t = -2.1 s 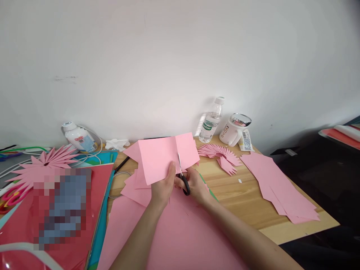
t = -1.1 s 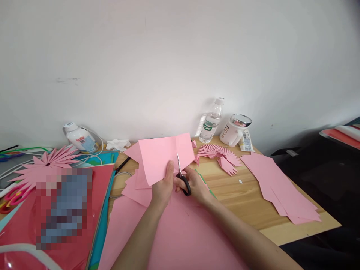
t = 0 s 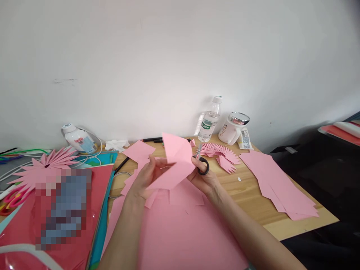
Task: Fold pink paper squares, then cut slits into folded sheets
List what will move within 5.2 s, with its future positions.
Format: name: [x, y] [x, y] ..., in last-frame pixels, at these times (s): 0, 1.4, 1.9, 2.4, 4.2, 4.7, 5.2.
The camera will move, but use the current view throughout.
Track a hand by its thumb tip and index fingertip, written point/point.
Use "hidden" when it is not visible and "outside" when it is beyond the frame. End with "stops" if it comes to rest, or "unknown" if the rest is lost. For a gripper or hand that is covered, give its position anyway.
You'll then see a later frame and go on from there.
black-handled scissors: [200, 160] [175, 181] [178, 176] stops
pink paper sheet: [174, 161] [144, 151] [151, 155] [151, 156] hidden hidden [156, 156]
left hand: [161, 157]/[172, 165] [159, 153]/[151, 147] [165, 160]/[161, 158] [165, 159]/[162, 160] unknown
right hand: [191, 159]/[192, 157] [169, 193]/[166, 182] [171, 187]/[170, 176] [171, 190]/[170, 177] [169, 184]/[171, 181] [168, 182]/[171, 183] [168, 183]/[170, 175]

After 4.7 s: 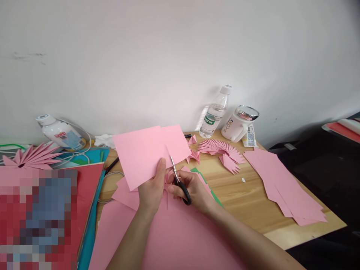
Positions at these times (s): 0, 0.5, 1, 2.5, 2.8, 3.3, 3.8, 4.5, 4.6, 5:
black-handled scissors: [178, 181] [179, 181] [180, 181] [183, 178] [183, 178] stops
pink paper sheet: hidden [153, 156] [154, 157] [161, 158] stops
right hand: [167, 190]/[169, 188] [167, 192]/[169, 179] [168, 191]/[169, 180] [170, 187]/[173, 175] [170, 185]/[176, 177] [169, 184]/[177, 178] [171, 183]/[177, 174] stops

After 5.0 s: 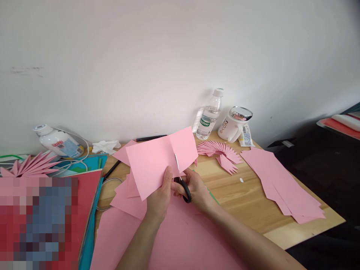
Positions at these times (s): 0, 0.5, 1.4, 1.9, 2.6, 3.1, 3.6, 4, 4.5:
black-handled scissors: [181, 178] [182, 176] [180, 180] [180, 179] [182, 178] [181, 178] [182, 178] [186, 172] [209, 160]
pink paper sheet: [159, 161] [150, 162] [154, 160] [155, 159] [155, 160] [155, 160] [156, 160] [156, 161] [196, 212]
left hand: [173, 168]/[178, 176] [167, 165]/[168, 161] [169, 166]/[167, 164] [170, 166]/[168, 167] [171, 167]/[171, 165] [170, 166]/[169, 164] [171, 166]/[171, 166] [173, 166]/[175, 169] [184, 218]/[182, 207]
right hand: [169, 186]/[175, 177] [171, 183]/[174, 171] [169, 194]/[177, 178] [170, 193]/[177, 178] [170, 188]/[176, 178] [170, 191]/[177, 178] [170, 191]/[177, 179] [174, 179]/[181, 173] [200, 156]/[205, 152]

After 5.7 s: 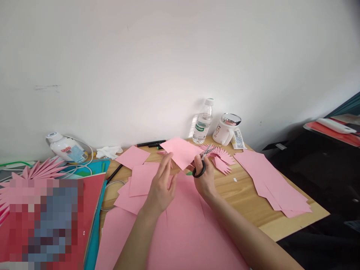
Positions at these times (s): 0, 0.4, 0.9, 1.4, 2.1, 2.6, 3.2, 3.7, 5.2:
black-handled scissors: [202, 161] [198, 162] [198, 163] [175, 182] [176, 183] [175, 182] [175, 180] [177, 181] [178, 179]
pink paper square with diagonal crease: [181, 152] [176, 154] [167, 158] [147, 155] [149, 157] [149, 157] [149, 157] [152, 158] [155, 158]
left hand: [176, 174]/[175, 155] [171, 167]/[163, 157] [175, 170]/[175, 173] [158, 164]/[152, 159] [160, 166]/[154, 162] [159, 166]/[152, 160] [160, 165]/[150, 157] [162, 166]/[153, 159] [165, 166]/[157, 159]
right hand: [194, 155]/[193, 159] [187, 161]/[190, 162] [185, 162]/[188, 155] [168, 195]/[165, 182] [167, 193]/[165, 184] [166, 193]/[168, 185] [165, 191]/[171, 188] [165, 192]/[168, 184] [168, 188]/[167, 183]

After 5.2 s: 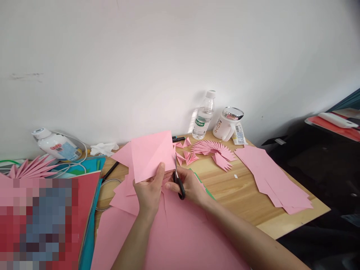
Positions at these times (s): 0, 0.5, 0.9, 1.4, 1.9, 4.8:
black-handled scissors: [177, 178] [178, 176] [178, 175] [179, 174] [195, 164] hidden
pink paper square with diagonal crease: [152, 156] [153, 156] [153, 156] [155, 156] [165, 156] [199, 186]
pink paper sheet with center fold: hidden hidden hidden hidden [136, 180] [145, 178]
left hand: [162, 164]/[155, 157] [163, 164]/[156, 157] [162, 164]/[155, 157] [164, 165]/[159, 160] [173, 168]/[172, 174] [144, 168]/[136, 155]
right hand: [166, 189]/[165, 182] [166, 186]/[163, 181] [166, 185]/[167, 182] [167, 184]/[167, 180] [182, 162]/[182, 158] unknown

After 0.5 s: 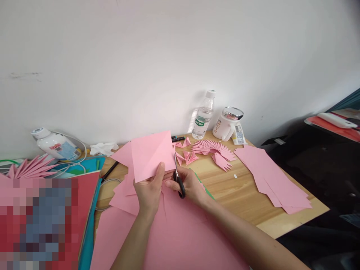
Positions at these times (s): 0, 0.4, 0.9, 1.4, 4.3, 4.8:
black-handled scissors: [177, 176] [177, 175] [178, 174] [195, 164] hidden [191, 188]
pink paper square with diagonal crease: [152, 156] [153, 156] [154, 156] [165, 156] [198, 186] [198, 186]
pink paper sheet with center fold: hidden hidden hidden [135, 180] [145, 178] [149, 173]
left hand: [162, 164]/[156, 157] [162, 164]/[155, 157] [163, 165]/[158, 160] [173, 168]/[171, 173] [143, 168]/[135, 155] [141, 163]/[136, 155]
right hand: [166, 186]/[163, 181] [166, 185]/[166, 182] [166, 184]/[167, 180] [181, 162]/[182, 157] unknown

